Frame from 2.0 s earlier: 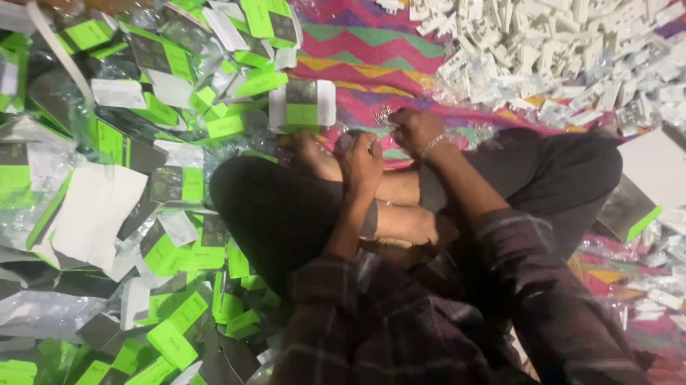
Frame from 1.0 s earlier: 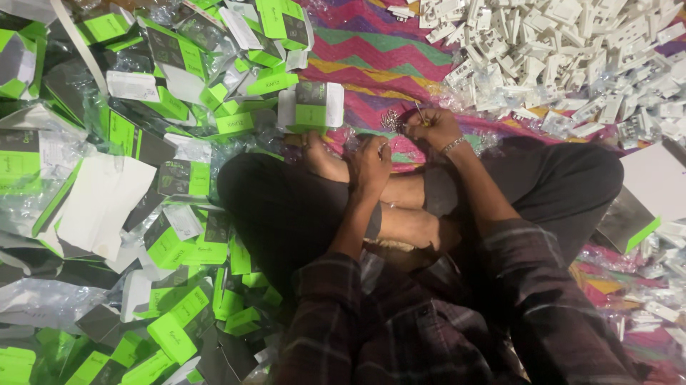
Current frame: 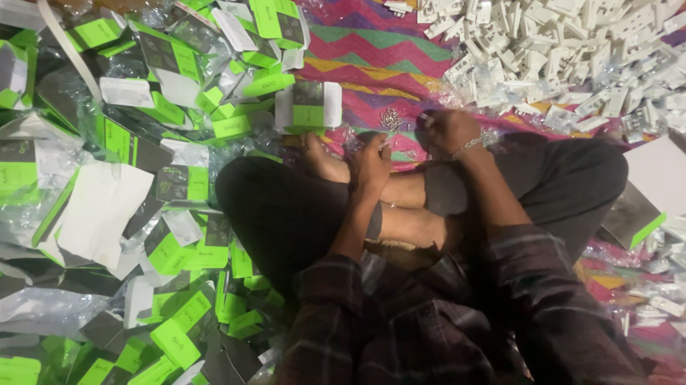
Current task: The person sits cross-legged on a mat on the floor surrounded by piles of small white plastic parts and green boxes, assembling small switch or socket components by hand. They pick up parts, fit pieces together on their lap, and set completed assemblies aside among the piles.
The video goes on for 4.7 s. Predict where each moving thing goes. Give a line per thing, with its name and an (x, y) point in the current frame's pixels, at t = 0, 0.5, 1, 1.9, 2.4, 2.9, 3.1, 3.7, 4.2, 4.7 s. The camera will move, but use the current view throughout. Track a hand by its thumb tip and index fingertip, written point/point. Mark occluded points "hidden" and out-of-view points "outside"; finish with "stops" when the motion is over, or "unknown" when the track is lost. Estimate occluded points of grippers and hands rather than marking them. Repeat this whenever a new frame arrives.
small clear screw packet: (388, 139) (378, 142) (382, 148) (387, 145) (406, 162) (392, 138) (390, 141) (387, 140) (395, 141) (392, 144)
left hand: (388, 147)/(385, 135) (383, 137)/(383, 136) (385, 136)/(384, 133) (390, 139)/(391, 135) (404, 155)/(408, 149) (399, 142)/(396, 135) (395, 143)/(395, 139) (384, 133)/(389, 131) (396, 137)/(398, 152) (393, 145)/(389, 153)
right hand: (421, 128)/(424, 125) (434, 137)/(437, 128) (410, 151)/(409, 142) (400, 154)/(396, 142) (417, 108)/(418, 109) (392, 135)/(391, 143) (389, 134)/(388, 143) (387, 135)/(388, 139) (394, 132)/(394, 140) (393, 136)/(394, 143)

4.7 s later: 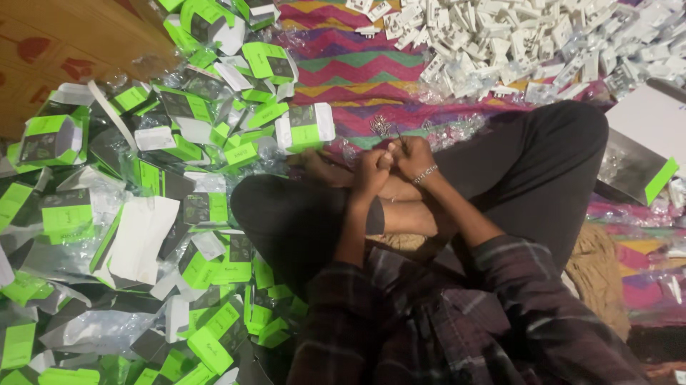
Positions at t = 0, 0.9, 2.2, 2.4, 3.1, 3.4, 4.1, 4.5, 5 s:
small yellow-handled screwdriver: (404, 147) (396, 148) hidden hidden (477, 119) (469, 118) (465, 116) (466, 113) hidden
small clear screw packet: (390, 151) (382, 146) hidden hidden (362, 128) (362, 127) (361, 128) (351, 112) hidden
left hand: (392, 152)/(390, 160) (379, 143)/(383, 142) (413, 161)/(410, 165) (414, 154)/(411, 154) (361, 122)/(360, 128) (359, 124)/(358, 126) (364, 123)/(365, 120) (353, 104)/(351, 109) (149, 233)/(134, 232)
right hand: (389, 143)/(391, 150) (386, 137)/(377, 144) (419, 119)/(420, 125) (438, 101)/(437, 107) (458, 112)/(452, 122) (450, 113)/(446, 122) (447, 112)/(443, 122) (446, 113)/(444, 116) (355, 167)/(348, 157)

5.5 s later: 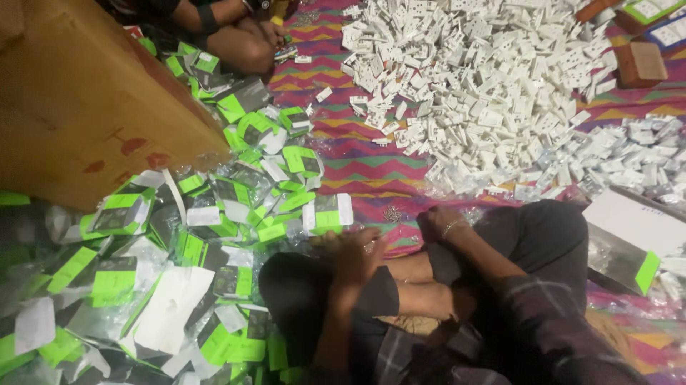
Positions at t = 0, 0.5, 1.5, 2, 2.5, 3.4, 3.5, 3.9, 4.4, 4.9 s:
left hand: (381, 238)/(377, 233) (416, 226)/(414, 222) (399, 232)/(403, 228) (401, 233)/(402, 230) (401, 238)/(402, 236) (399, 235)/(404, 238) (397, 231)/(403, 238) (405, 237)/(407, 241) (402, 222)/(403, 230) (401, 237)/(403, 227)
right hand: (425, 228)/(425, 225) (428, 207)/(430, 203) (436, 214)/(440, 207) (414, 246)/(411, 239) (412, 259)/(410, 246) (404, 246)/(404, 244) (405, 247)/(405, 244) (406, 253)/(405, 249) (403, 242)/(404, 244) (405, 237)/(404, 238)

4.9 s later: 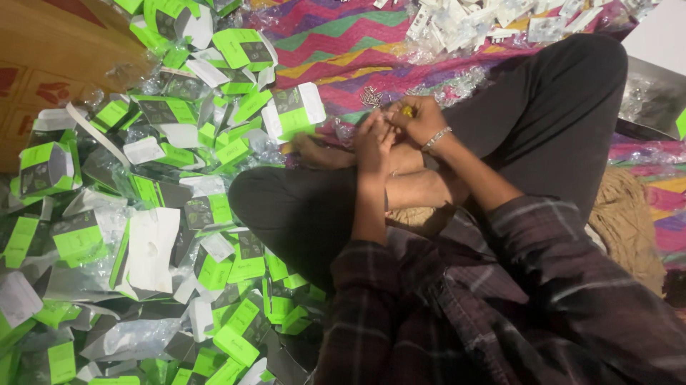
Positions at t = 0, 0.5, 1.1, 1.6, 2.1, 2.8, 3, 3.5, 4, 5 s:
small yellow-handled screwdriver: (406, 110) (406, 109) (405, 105) (401, 108) (415, 82) hidden hidden hidden hidden (415, 114)
small clear screw packet: (386, 115) (387, 120) (382, 117) (383, 116) (361, 123) (328, 130) hidden hidden hidden hidden
left hand: (385, 116)/(386, 103) (381, 112)/(389, 113) (371, 110)/(374, 105) (376, 111)/(378, 104) (365, 114)/(355, 106) (321, 125)/(317, 123) (243, 179)/(230, 177) (292, 169)/(277, 167) (393, 128)/(397, 123) (400, 132)/(391, 115)
right hand: (389, 116)/(388, 117) (393, 115)/(392, 113) (390, 114)/(390, 111) (388, 118)/(386, 113) (406, 97)/(409, 90) (419, 103)/(416, 90) (401, 107)/(397, 101) (398, 126)/(397, 114) (400, 122)/(399, 123) (398, 115)/(405, 124)

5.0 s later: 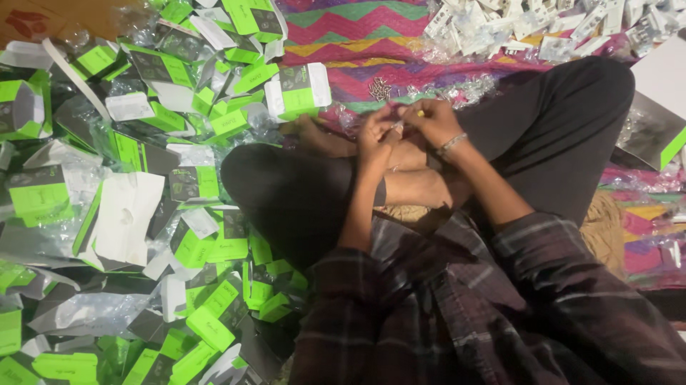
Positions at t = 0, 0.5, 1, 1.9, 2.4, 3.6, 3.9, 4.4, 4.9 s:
small yellow-handled screwdriver: (419, 112) (412, 113) (414, 120) (415, 126) (410, 129) (405, 115) (411, 118) (431, 112) (442, 102)
small clear screw packet: (397, 123) (396, 121) (394, 122) (388, 119) (394, 122) (391, 120) (391, 121) (374, 106) (369, 105)
left hand: (401, 129)/(393, 110) (394, 126)/(392, 113) (394, 121)/(397, 121) (390, 116)/(395, 113) (395, 121)/(398, 114) (389, 121)/(394, 119) (391, 118)/(396, 122) (375, 98)/(379, 108) (372, 100)/(371, 101)
right hand: (402, 111)/(407, 121) (404, 120)/(404, 126) (400, 128)/(399, 126) (417, 129)/(409, 117) (411, 133)/(404, 124) (394, 124)/(393, 123) (397, 121)/(397, 122) (412, 110)/(412, 110) (425, 100)/(424, 106)

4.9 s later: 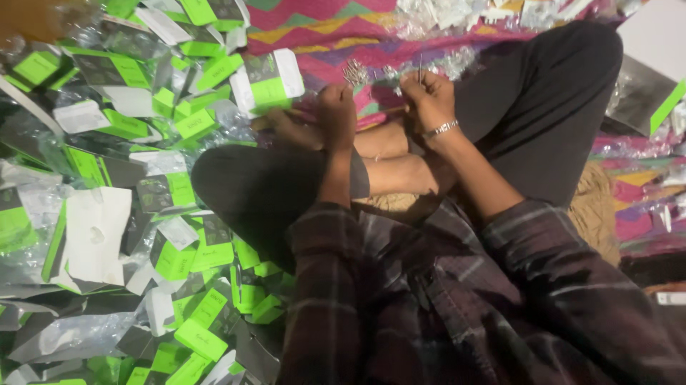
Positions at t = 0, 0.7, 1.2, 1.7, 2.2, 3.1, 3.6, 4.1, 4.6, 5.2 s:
small yellow-handled screwdriver: (421, 80) (416, 89) (412, 86) (436, 74) (415, 82) (383, 95) (384, 93) (372, 111) (375, 102) (379, 90)
small clear screw packet: (346, 89) (356, 72) (355, 78) hidden hidden hidden hidden hidden hidden hidden
left hand: (348, 83)/(348, 85) (358, 77)/(366, 70) (356, 74)/(356, 69) (261, 101)/(264, 91) (266, 133)/(260, 120) (364, 98)/(367, 98) (355, 95)/(357, 92) (363, 94)/(361, 89) (367, 105)/(365, 97) (372, 93)/(376, 88)
right hand: (402, 79)/(402, 86) (397, 87)/(398, 96) (396, 87)/(396, 95) (408, 73)/(406, 72) (377, 60)/(379, 51) (373, 109)/(372, 110) (375, 99)/(370, 92) (371, 112)/(369, 110) (363, 100)/(360, 97) (359, 96)/(354, 90)

